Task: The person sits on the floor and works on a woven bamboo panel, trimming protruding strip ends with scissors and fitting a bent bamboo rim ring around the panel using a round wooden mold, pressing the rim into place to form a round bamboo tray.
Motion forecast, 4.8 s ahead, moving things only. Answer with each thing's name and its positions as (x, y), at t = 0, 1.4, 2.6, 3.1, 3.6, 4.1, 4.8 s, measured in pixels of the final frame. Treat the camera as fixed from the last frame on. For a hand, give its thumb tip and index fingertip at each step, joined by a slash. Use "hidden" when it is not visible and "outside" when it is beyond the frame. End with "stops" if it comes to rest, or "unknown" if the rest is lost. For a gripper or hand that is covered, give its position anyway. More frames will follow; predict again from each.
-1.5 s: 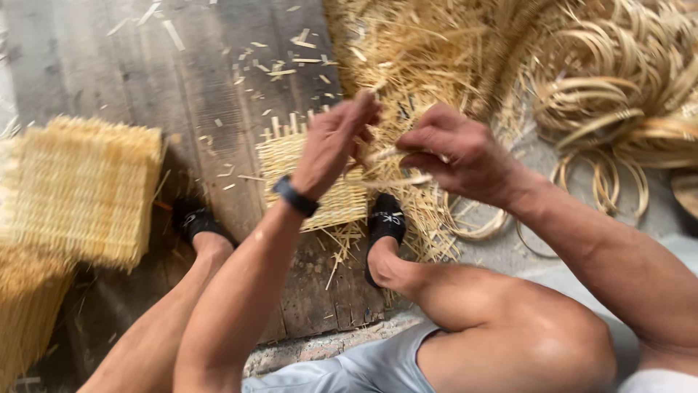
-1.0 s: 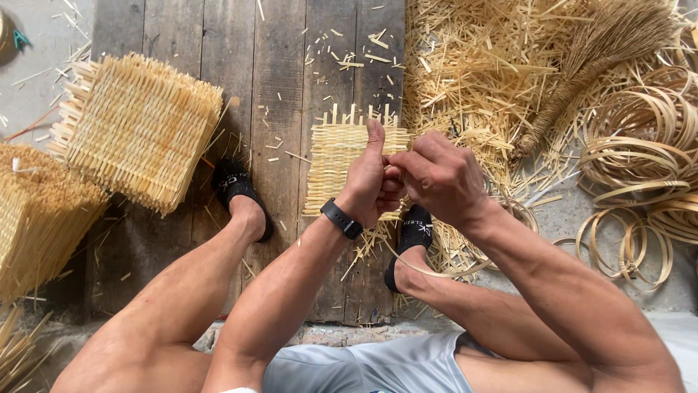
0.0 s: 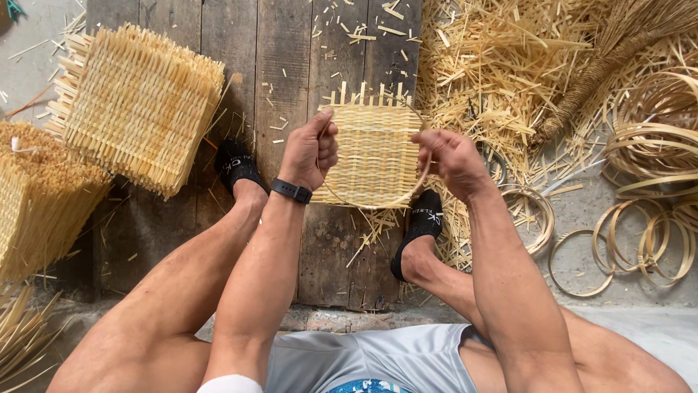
bent bamboo rim ring: (374, 155) (367, 162) (376, 166) (370, 171) (365, 169) (365, 158) (366, 173)
round wooden mold: hidden hidden hidden hidden hidden (364, 157) (367, 174)
large metal scissors: (487, 155) (487, 155) (487, 155) (487, 155) (487, 155) (473, 156) (490, 272)
left hand: (328, 112)/(330, 132) (330, 154)/(326, 149) (371, 126)/(373, 119) (368, 127)/(366, 138) (379, 151)/(369, 133) (352, 198)/(369, 189) (384, 197)/(366, 149)
right hand: (424, 138)/(417, 148) (401, 152)/(404, 147) (348, 193)/(343, 159) (377, 126)/(376, 130) (461, 117)/(461, 125) (462, 178)/(485, 166) (502, 277)/(511, 270)

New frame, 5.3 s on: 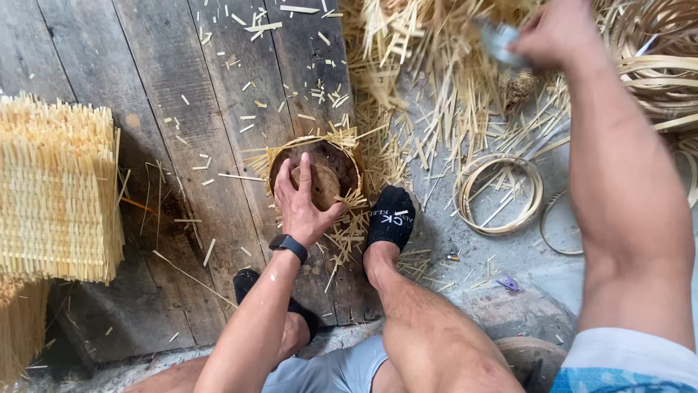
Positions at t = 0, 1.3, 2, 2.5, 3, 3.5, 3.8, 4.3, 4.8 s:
bent bamboo rim ring: (315, 177) (322, 153) (327, 159) (330, 166) (328, 170) (328, 171) (323, 174) (321, 168) (318, 168)
woven bamboo panel: (315, 177) (322, 152) (326, 157) (330, 167) (326, 169) (325, 170) (321, 172) (318, 167) (316, 167)
round wooden mold: (316, 179) (323, 154) (328, 159) (330, 166) (328, 170) (329, 169) (325, 173) (323, 168) (320, 168)
large metal scissors: (499, 42) (421, 168) (379, 143) (394, 145) (396, 144) (394, 146) (374, 137) (375, 140) (368, 140)
left hand: (340, 207)/(302, 153) (352, 162)/(307, 121) (351, 178)/(312, 140) (347, 193)/(332, 142) (349, 202)/(348, 158) (344, 195)/(326, 145) (336, 198)/(331, 144) (341, 195)/(322, 143) (345, 184)/(313, 140)
right hand: (510, 52)/(513, 47) (409, 185)/(420, 190) (394, 160)/(422, 149) (412, 136)/(422, 142) (418, 138)/(426, 145) (411, 138)/(424, 145) (409, 138)/(414, 137) (407, 138)/(407, 138) (389, 138)/(401, 134)

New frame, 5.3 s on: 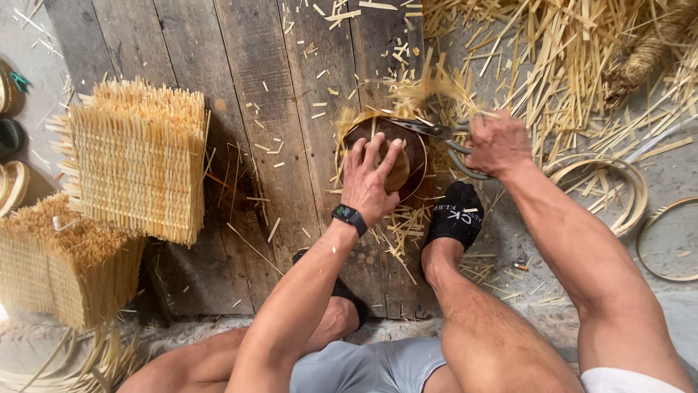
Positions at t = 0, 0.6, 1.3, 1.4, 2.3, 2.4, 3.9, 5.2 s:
bent bamboo rim ring: (383, 159) (389, 154) (385, 155) (384, 155) (386, 162) (386, 164) (391, 173) (407, 157)
woven bamboo panel: (383, 158) (388, 153) (385, 155) (384, 155) (386, 162) (386, 164) (391, 173) (407, 155)
round wooden mold: (384, 160) (391, 156) (390, 157) (388, 157) (390, 164) (388, 166) (392, 176) (413, 170)
large metal scissors: (445, 134) (454, 132) (443, 127) (451, 129) (438, 132) (445, 128) (518, 95) (518, 95)
left hand: (392, 195)/(399, 140) (416, 179)/(378, 130) (408, 187)/(403, 133) (401, 190)/(404, 136) (388, 202)/(416, 161) (386, 203)/(416, 164) (356, 167)/(349, 163) (399, 186)/(379, 147)
right hand: (464, 132)/(481, 134) (470, 137)/(490, 135) (468, 141)/(484, 119) (478, 130)/(493, 131) (453, 146)/(483, 125) (460, 134)/(481, 133) (425, 171)/(430, 167) (397, 182)/(422, 152)

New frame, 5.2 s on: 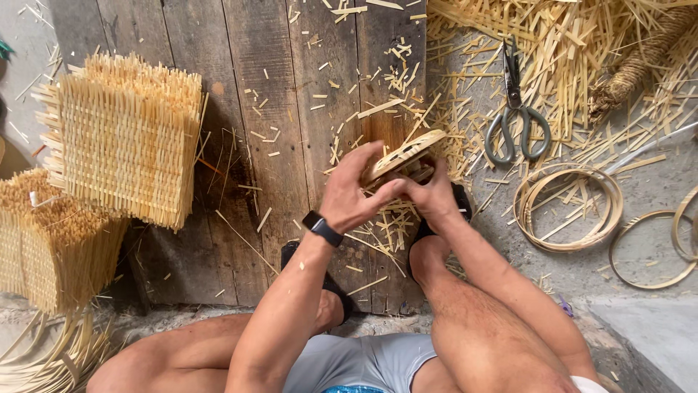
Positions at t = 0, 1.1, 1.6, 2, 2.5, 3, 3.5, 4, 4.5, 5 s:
bent bamboo rim ring: (404, 156) (327, 162) outside hidden hidden hidden hidden hidden hidden hidden
woven bamboo panel: (404, 154) (327, 162) outside hidden hidden hidden hidden hidden hidden hidden
round wooden mold: (408, 169) (477, 169) (493, 176) (413, 160) (360, 137) (360, 137) hidden hidden hidden hidden
woven bamboo panel: (125, 153) (125, 153) (125, 153) (125, 153) (114, 137) (89, 115) (354, 144) (356, 147) (358, 156) (358, 156)
left hand: (396, 183)/(378, 144) (301, 167)/(305, 171) (264, 11)/(268, 18) (379, 134)/(382, 133) (200, 150)/(128, 121) (132, 148)/(124, 130) (357, 209)/(361, 182) (321, 154)/(304, 142) (268, 159)/(247, 150) (260, 150)/(237, 136)
right hand: (392, 180)/(417, 153) (494, 184)/(482, 163) (512, 192)/(503, 171) (459, 151)/(428, 145) (444, 133)/(436, 129) (453, 146)/(437, 144) (407, 146)/(413, 133) (401, 155)/(411, 141) (528, 214)/(540, 209) (603, 236)/(610, 237)

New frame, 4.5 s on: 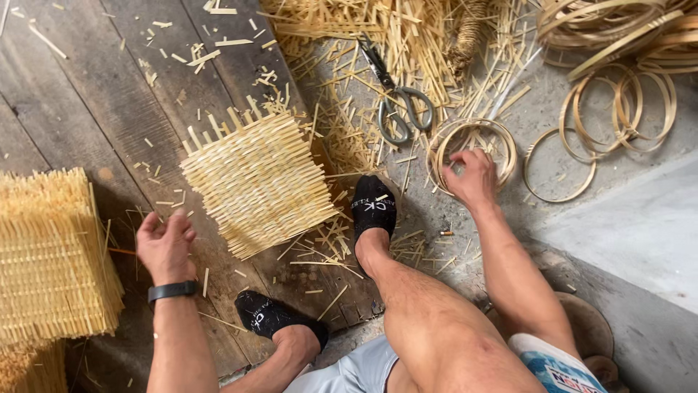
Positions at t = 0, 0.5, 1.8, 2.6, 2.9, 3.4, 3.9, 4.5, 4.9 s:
bent bamboo rim ring: (471, 157) (475, 163) (322, 253) (266, 206) (266, 185) (268, 162) (271, 162) stops
left hand: (181, 212)/(158, 212) (160, 206)/(133, 202) (192, 194)/(245, 211) (171, 179)/(182, 213) (184, 181)/(198, 205) (216, 171)/(210, 165) (227, 176)/(219, 171) stops
right hand: (442, 169)/(450, 161) (507, 163)/(512, 162) (253, 233)/(243, 188) (288, 118)/(316, 147) (299, 102)/(328, 135) (302, 134)/(305, 126) (308, 137)/(305, 127) (304, 137)/(301, 126) (302, 136)/(303, 125)

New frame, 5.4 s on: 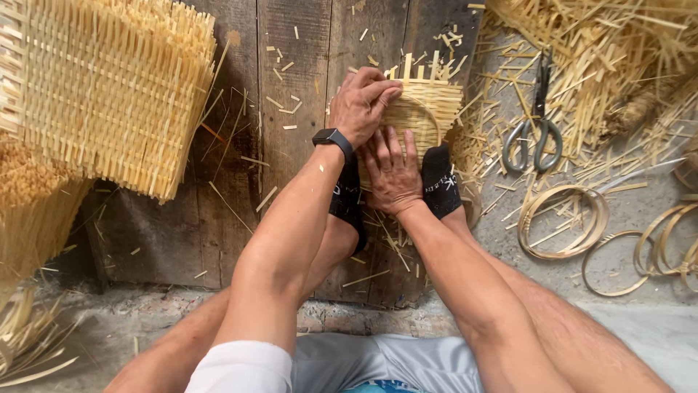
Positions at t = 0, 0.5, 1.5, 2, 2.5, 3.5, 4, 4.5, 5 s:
round wooden mold: hidden hidden (387, 130) (376, 128) (390, 142) (402, 157) stops
large metal scissors: (536, 122) (536, 122) (536, 122) (519, 143) (482, 176) (455, 146) (461, 149) (469, 152) (465, 148)
woven bamboo panel: (406, 126) (391, 146) (392, 136) (385, 127) (398, 142) (404, 154) stops
bent bamboo rim ring: (395, 140) (390, 145) (387, 133) (375, 130) (390, 142) (400, 157) stops
left hand: (396, 93)/(396, 86) (393, 89)/(389, 90) (361, 171)/(373, 160) (396, 145)/(376, 96) (409, 177)/(394, 118) (402, 184)/(417, 134) (417, 175)/(406, 124) (405, 189)/(418, 134) (418, 187)/(401, 124)
right hand: (361, 180)/(362, 133) (401, 92)/(400, 82) (519, 167)/(527, 157) (498, 169)/(509, 163) (467, 187)/(488, 176) (461, 152)/(488, 149) (463, 160)/(487, 153) (474, 153)/(487, 160) (468, 155)/(489, 150)

